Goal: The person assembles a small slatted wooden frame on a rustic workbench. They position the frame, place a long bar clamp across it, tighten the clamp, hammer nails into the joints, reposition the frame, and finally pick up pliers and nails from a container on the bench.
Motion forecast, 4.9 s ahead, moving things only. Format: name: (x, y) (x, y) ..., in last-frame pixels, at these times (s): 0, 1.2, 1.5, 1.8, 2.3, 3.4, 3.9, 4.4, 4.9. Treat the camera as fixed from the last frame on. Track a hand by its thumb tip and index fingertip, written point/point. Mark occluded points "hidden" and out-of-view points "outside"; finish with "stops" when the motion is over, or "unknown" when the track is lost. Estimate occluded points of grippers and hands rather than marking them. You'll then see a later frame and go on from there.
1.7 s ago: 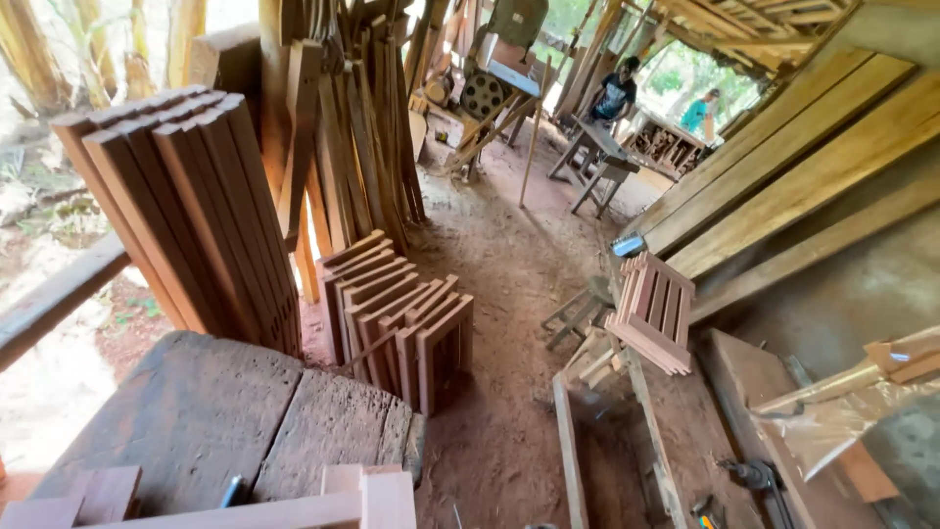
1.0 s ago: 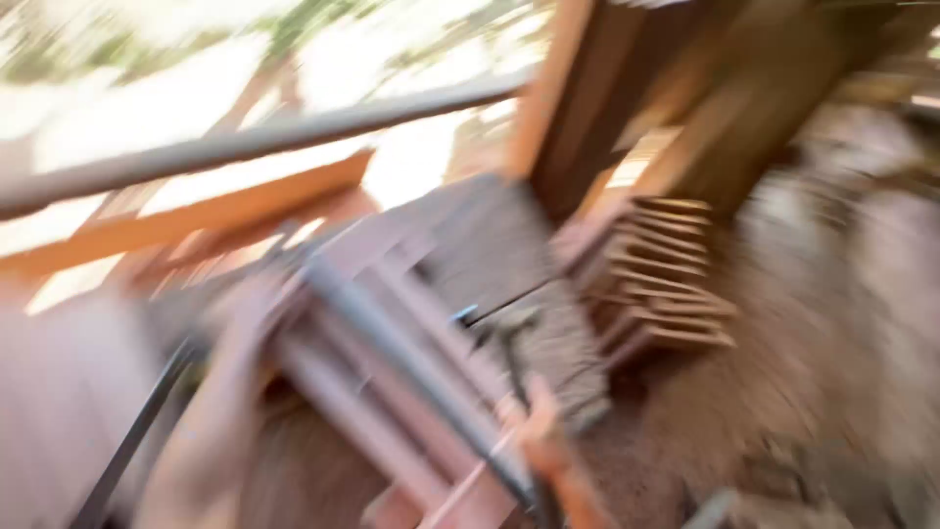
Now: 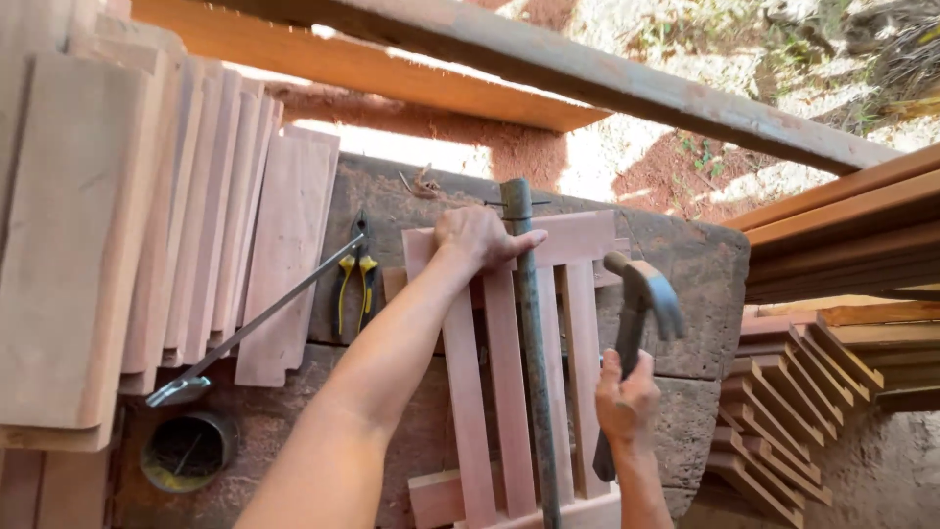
claw hammer with dark handle: (629, 345) (593, 304) (607, 301) (602, 342) (602, 306) (510, 328) (511, 318) (506, 430) outside
left hand: (543, 235)/(481, 243) (541, 238)/(484, 232) (540, 239)/(483, 234) (539, 240)/(477, 250) (542, 244)/(482, 236) (446, 216)/(431, 232) (444, 227)/(433, 225) (449, 216)/(434, 218) (503, 231)/(491, 219)
right hand: (613, 356)/(618, 358) (578, 307)/(589, 317) (593, 315)/(602, 324) (591, 352)/(597, 363) (588, 313)/(601, 325) (493, 343)/(507, 340) (491, 326)/(507, 326) unknown

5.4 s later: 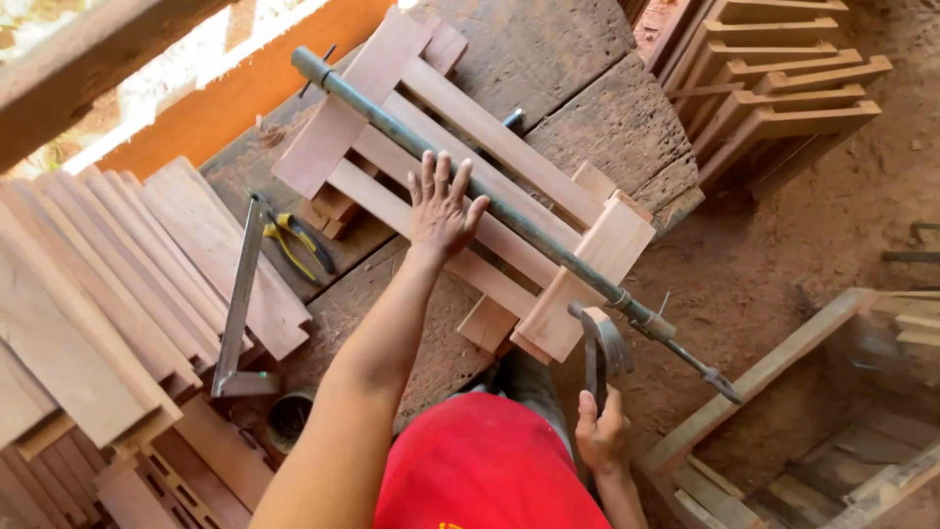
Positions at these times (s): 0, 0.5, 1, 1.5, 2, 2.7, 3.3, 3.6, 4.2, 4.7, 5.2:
claw hammer with dark handle: (596, 375) (598, 356) (630, 284) (726, 355) (667, 334) (609, 380) (577, 374) (623, 364) (688, 273) (665, 269) (651, 271)
left hand: (485, 201)/(463, 162) (491, 201)/(466, 161) (545, 202)/(525, 161) (554, 196)/(539, 150) (555, 193)/(534, 151) (462, 225)/(432, 194) (474, 235)/(449, 198) (465, 278)/(444, 244) (540, 336)/(533, 336) (526, 324)/(519, 332) (523, 320)/(516, 333)
right hand: (585, 398)/(590, 393) (591, 373)/(598, 370) (622, 285)/(628, 298) (739, 327)/(728, 329) (669, 307)/(651, 308) (602, 403)/(618, 385) (567, 381)/(580, 375) (609, 368)/(610, 381) (680, 282)/(687, 266) (663, 284)/(670, 274) (651, 287)/(658, 277)

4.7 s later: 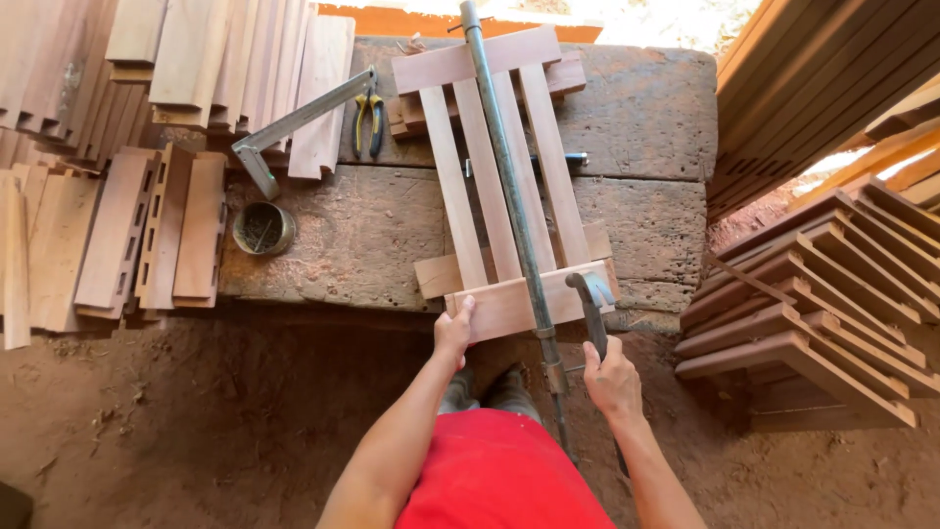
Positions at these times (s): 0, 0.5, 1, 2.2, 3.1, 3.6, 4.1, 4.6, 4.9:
claw hammer with dark handle: (598, 341) (583, 326) (627, 345) (660, 302) (652, 254) (652, 254) (652, 254) (654, 260) (656, 284)
short flat wooden board: (513, 260) (513, 260) (513, 260) (513, 260) (513, 260) (510, 264) (523, 286) stops
left hand: (468, 302)/(461, 311) (468, 299)/(458, 314) (470, 302)/(459, 316) (498, 311)/(511, 325) (494, 304)/(510, 314) (488, 305)/(507, 315) (488, 295)/(499, 318) (501, 344)/(506, 362) (468, 283)/(447, 264)
right hand: (587, 349)/(600, 352) (573, 337)/(587, 339) (616, 344)/(625, 349) (641, 303)/(656, 293) (615, 224)/(597, 231) (613, 273)/(597, 241) (616, 293)/(607, 244) (650, 283)/(668, 270) (640, 303)/(654, 293)

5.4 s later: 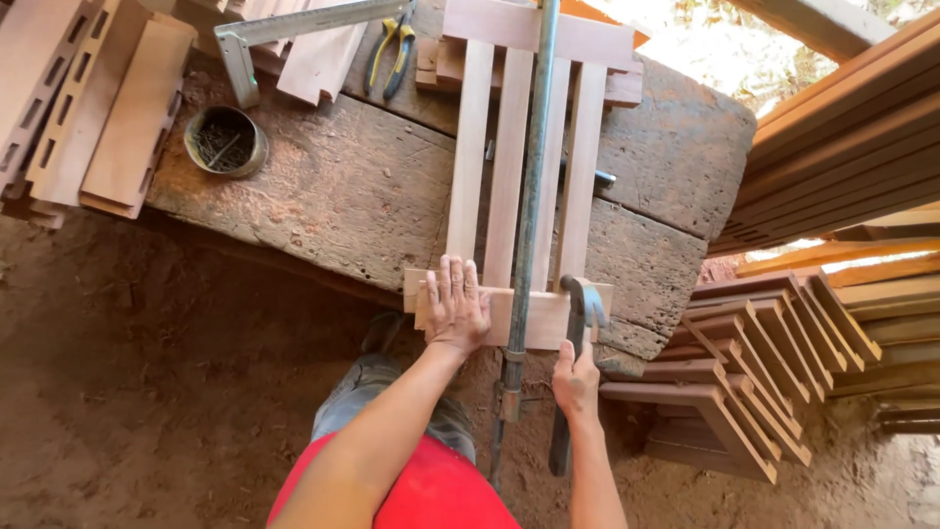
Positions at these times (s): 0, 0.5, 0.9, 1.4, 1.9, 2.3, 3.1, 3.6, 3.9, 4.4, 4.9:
claw hammer with dark handle: (573, 350) (582, 351) (576, 348) (560, 348) (507, 350) (481, 351) (447, 333) (451, 329) (446, 323) (445, 334) (567, 365)
left hand: (488, 294)/(468, 264) (489, 294)/(468, 263) (487, 299)/(461, 264) (483, 305)/(451, 262) (464, 331)/(432, 258) (454, 334)/(436, 264) (433, 338)/(424, 260) (433, 336)/(424, 259) (432, 337)/(423, 260) (434, 337)/(423, 262) (492, 336)/(496, 261)
right hand: (572, 344)/(565, 362) (578, 345)/(564, 371) (572, 347)/(561, 370) (555, 343)/(559, 356) (505, 353)/(493, 357) (478, 335)/(476, 351) (443, 328)/(446, 342) (446, 328)/(443, 352) (442, 325)/(435, 348) (447, 336)/(433, 349) (563, 359)/(558, 367)

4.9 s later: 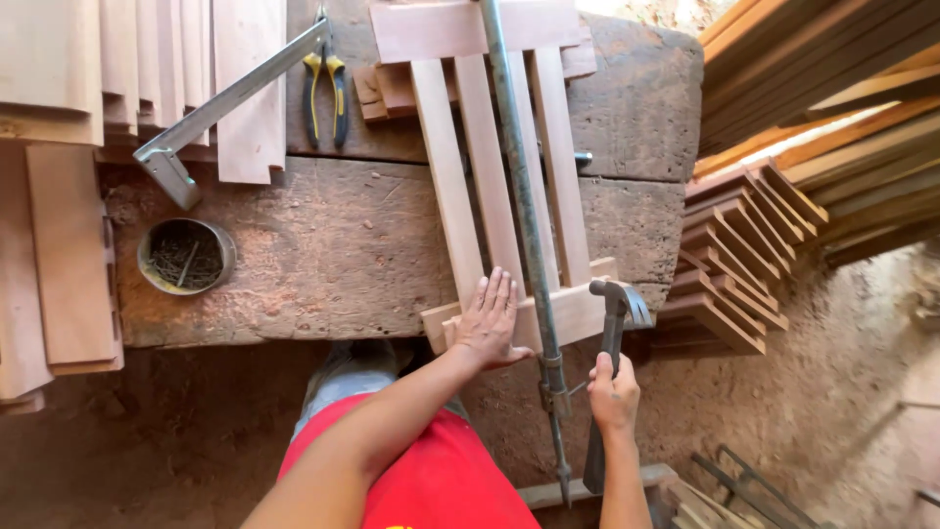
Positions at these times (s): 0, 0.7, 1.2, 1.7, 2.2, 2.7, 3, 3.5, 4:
claw hammer with dark handle: (609, 360) (596, 337) (621, 408) (611, 389) (612, 379) (468, 319) (382, 241) stops
long metal bar clamp: (533, 250) (533, 250) (533, 250) (533, 250) (533, 250) (533, 250) (533, 250) (533, 250) (519, 264)
left hand: (529, 351)/(510, 281) (534, 352)/(517, 279) (577, 355)/(577, 310) (538, 356)/(566, 347) (543, 366)/(575, 348) (397, 288)/(391, 273) (335, 288)/(334, 276) (429, 337)/(437, 319) (593, 350)/(592, 315)
right hand: (604, 356)/(599, 361) (594, 337)/(601, 342) (625, 405)/(619, 405) (615, 393)/(623, 395) (610, 391)/(608, 394) (473, 355)/(475, 310) (372, 270)/(387, 235) (510, 417)/(518, 411) (549, 461)/(570, 465)

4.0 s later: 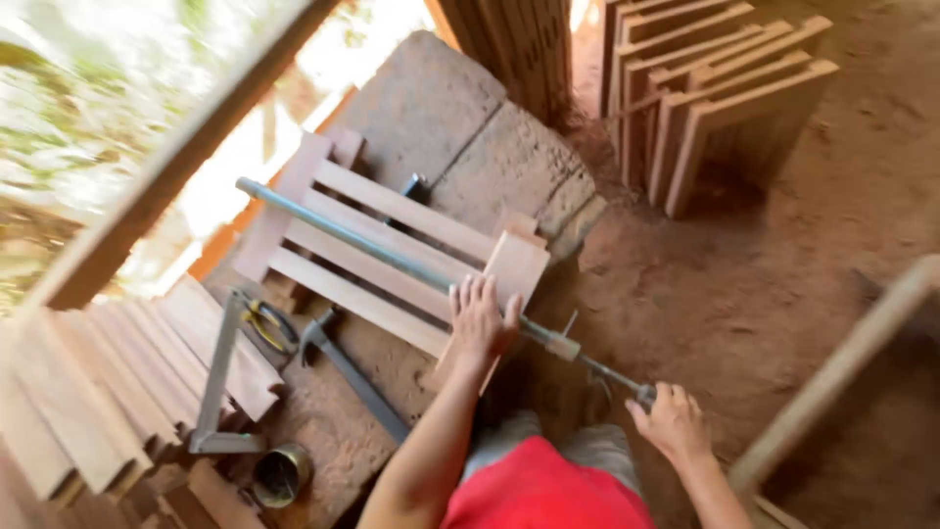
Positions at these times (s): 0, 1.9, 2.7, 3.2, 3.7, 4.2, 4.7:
long metal bar clamp: (448, 287) (450, 296) (434, 262) (419, 258) (419, 265) (329, 330) (329, 330)
left hand: (516, 295)/(490, 273) (506, 293)/(500, 273) (418, 234)/(407, 231) (418, 240)/(408, 242) (412, 242)/(408, 241) (265, 492)/(267, 478) (267, 442)/(273, 431)
right hand: (632, 397)/(660, 382) (652, 453)/(636, 432) unknown

